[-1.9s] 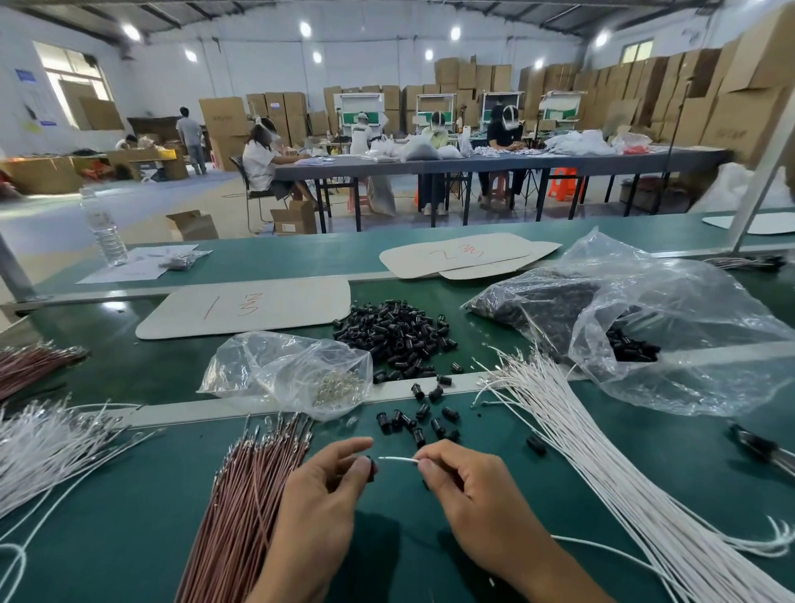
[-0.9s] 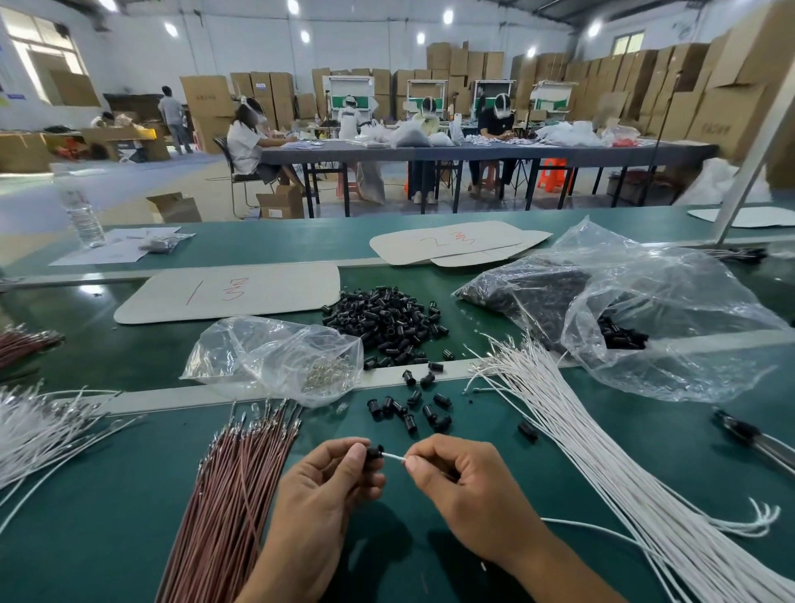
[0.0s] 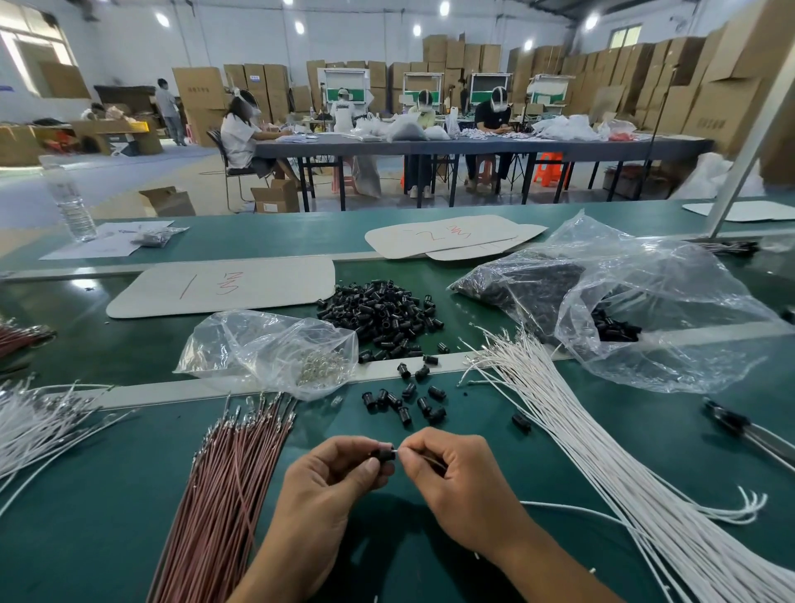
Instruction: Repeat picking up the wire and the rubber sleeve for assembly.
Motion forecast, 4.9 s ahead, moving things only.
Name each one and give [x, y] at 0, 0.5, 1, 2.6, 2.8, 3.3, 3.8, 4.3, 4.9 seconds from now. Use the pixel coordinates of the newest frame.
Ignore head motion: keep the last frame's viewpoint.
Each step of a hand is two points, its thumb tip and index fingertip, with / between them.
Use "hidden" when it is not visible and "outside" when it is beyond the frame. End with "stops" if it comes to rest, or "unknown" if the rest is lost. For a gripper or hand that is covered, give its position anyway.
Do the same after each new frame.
white wire: [435, 463] [405, 452] [409, 454] [375, 422] [378, 422] [391, 419] [408, 423] [415, 437] [467, 416]
black rubber sleeve: [383, 455] [384, 453] [366, 459] [265, 424] [269, 424] [301, 428] [329, 441] [351, 450] [364, 457]
brown wire: hidden hidden hidden [289, 536] [327, 521] [530, 338] [636, 286] [574, 382] [507, 486]
left hand: [377, 470]/[383, 456] [383, 469]/[377, 452] [368, 474]/[377, 445] [273, 431]/[278, 408] [278, 432]/[282, 408] [310, 435]/[313, 415] [336, 452]/[343, 423] [353, 462]/[367, 447] [360, 466]/[376, 451]
right hand: [401, 448]/[400, 463] [402, 455]/[395, 442] [429, 450]/[409, 445] [315, 565]/[319, 565] [377, 511]/[356, 493] [548, 360]/[533, 358] [702, 324]/[689, 321] [445, 416]/[427, 400] [401, 440]/[394, 445]

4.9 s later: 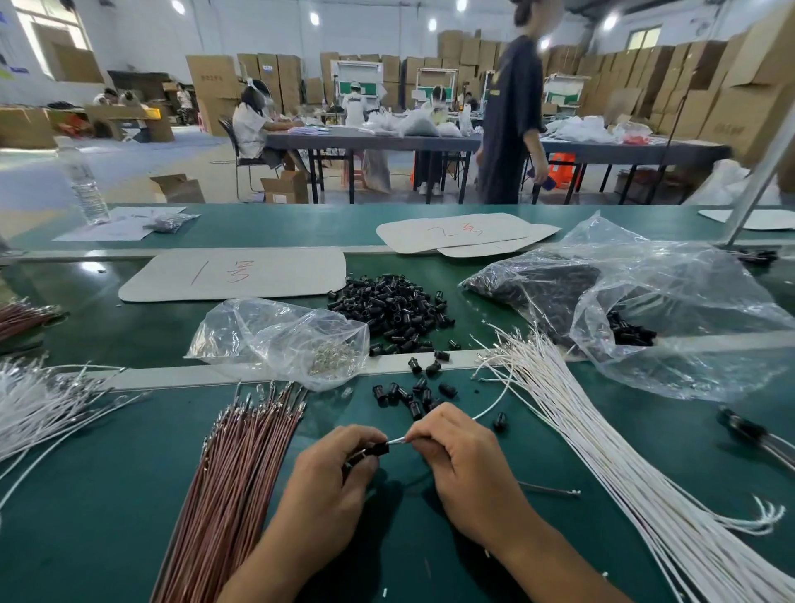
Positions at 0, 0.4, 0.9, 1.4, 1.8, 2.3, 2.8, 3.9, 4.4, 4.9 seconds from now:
white wire: [482, 413] [489, 422] [488, 424] [489, 422] [488, 414] [491, 418] [490, 417] [409, 431] [383, 443] [254, 520]
black rubber sleeve: [376, 449] [379, 449] [383, 449] [382, 451] [388, 449] [389, 454] [391, 450] [357, 432] [422, 438] [411, 448]
brown wire: [522, 485] [521, 485] [509, 468] [509, 465] [513, 457] [511, 460] [509, 456] [403, 427] [383, 437] [277, 468]
left hand: [372, 458]/[389, 443] [375, 459]/[390, 443] [378, 456]/[395, 441] [376, 460]/[389, 448] [379, 454]/[394, 442] [379, 451]/[393, 447] [380, 459]/[384, 452] [348, 423]/[344, 445] [362, 433]/[353, 453] [397, 462]/[385, 416]
right hand: [414, 434]/[407, 438] [407, 437]/[404, 442] [404, 442]/[397, 445] [404, 448]/[402, 445] [407, 444]/[409, 436] [401, 449]/[402, 445] [403, 448]/[397, 427] [435, 428]/[428, 424] [412, 440]/[408, 433] [407, 451]/[396, 421]

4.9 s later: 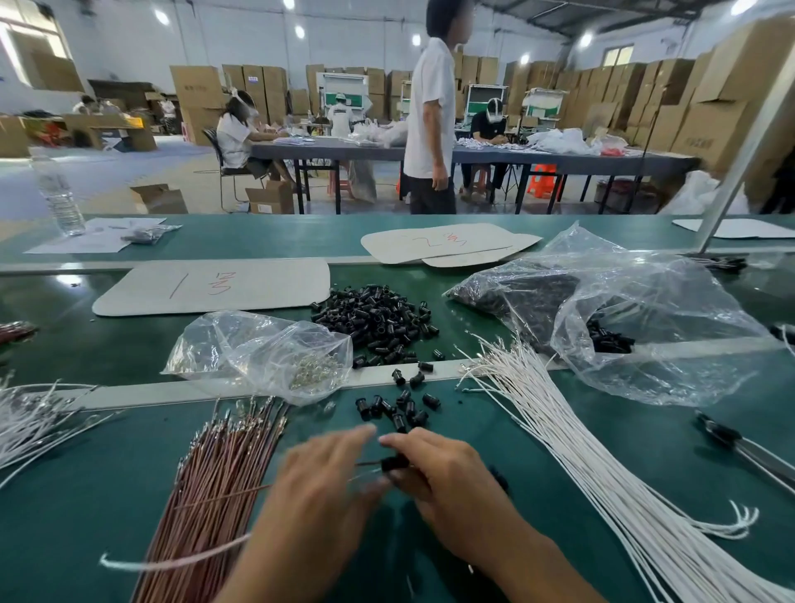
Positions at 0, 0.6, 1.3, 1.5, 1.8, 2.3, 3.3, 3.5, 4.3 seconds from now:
white wire: [230, 545] [180, 601] [393, 470] [386, 471] [375, 474] [244, 555] hidden hidden hidden
black rubber sleeve: [394, 463] [362, 473] [374, 471] [383, 476] [394, 465] [383, 476] hidden hidden hidden
brown wire: [255, 489] [213, 565] [215, 571] [217, 571] [222, 561] [222, 566] hidden hidden hidden
left hand: [379, 478]/[366, 431] [373, 481]/[379, 470] [376, 484]/[382, 470] [382, 489]/[386, 445] [365, 477]/[363, 485] [375, 481]/[382, 454] [374, 469]/[378, 461] unknown
right hand: [390, 466]/[378, 436] [425, 445]/[419, 449] [394, 469]/[395, 440] [393, 477]/[383, 455] [402, 465]/[395, 455] [395, 473]/[386, 463] [383, 462]/[375, 462] unknown

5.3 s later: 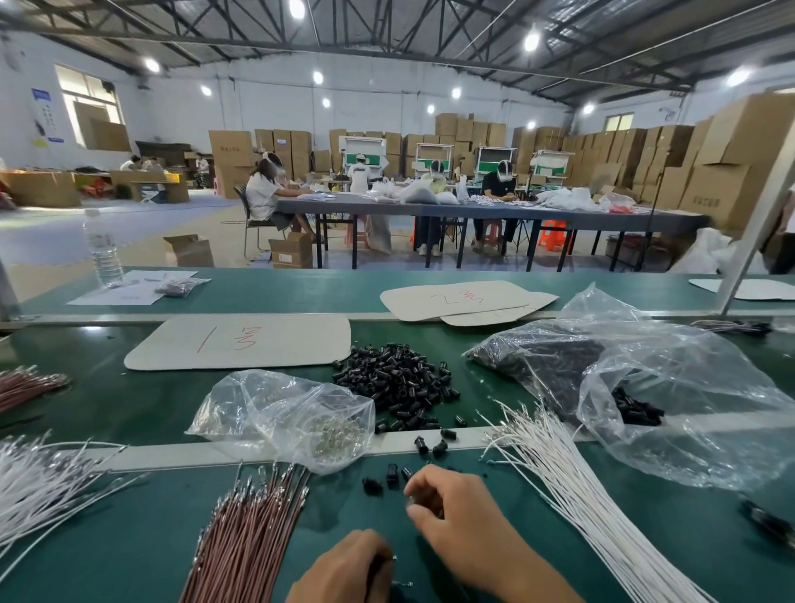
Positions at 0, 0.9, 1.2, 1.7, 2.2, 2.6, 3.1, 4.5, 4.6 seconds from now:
small clear bulb: hidden [394, 545] [392, 546] [394, 547] [396, 547] [394, 530] [381, 508] [386, 521] [390, 531]
left hand: [399, 552]/[399, 554] [382, 549]/[385, 553] [385, 557]/[389, 561] [387, 561]/[393, 566] [390, 565]/[400, 557] [388, 541]/[401, 546] [375, 522]/[384, 526] [384, 536]/[391, 548] [385, 544]/[392, 557]
right hand: [410, 500]/[404, 495] [399, 561]/[389, 556] [393, 550]/[391, 543] [399, 551]/[394, 545] [397, 549]/[393, 550] [393, 536]/[389, 521] [387, 529]/[380, 528] [382, 537]/[376, 520] [385, 547]/[377, 501]

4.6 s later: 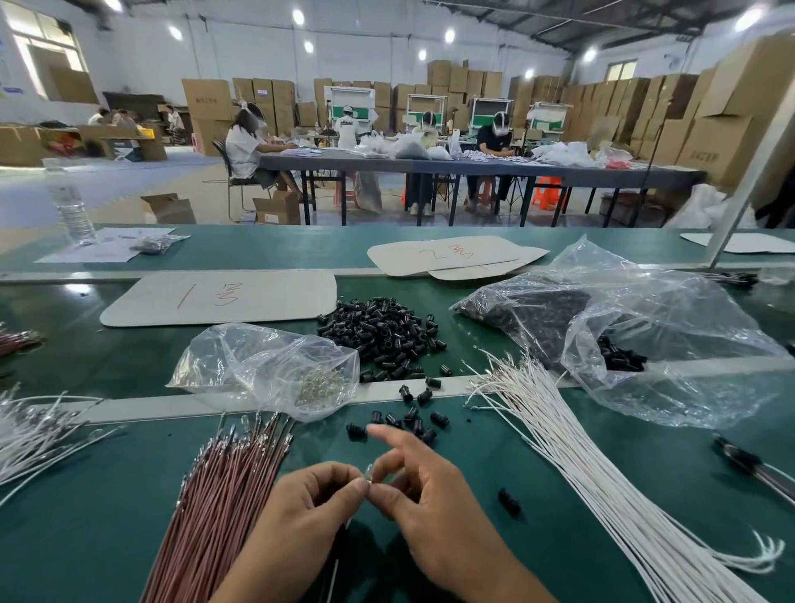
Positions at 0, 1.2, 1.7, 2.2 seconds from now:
small clear bulb: [370, 471] [378, 490] [375, 481] hidden
left hand: [366, 483]/[372, 495] [369, 504]/[374, 506] [373, 484]/[383, 500] [379, 486]/[394, 480]
right hand: [365, 486]/[357, 444] [388, 490]/[380, 493] [378, 484]/[364, 460] [379, 480]/[361, 455]

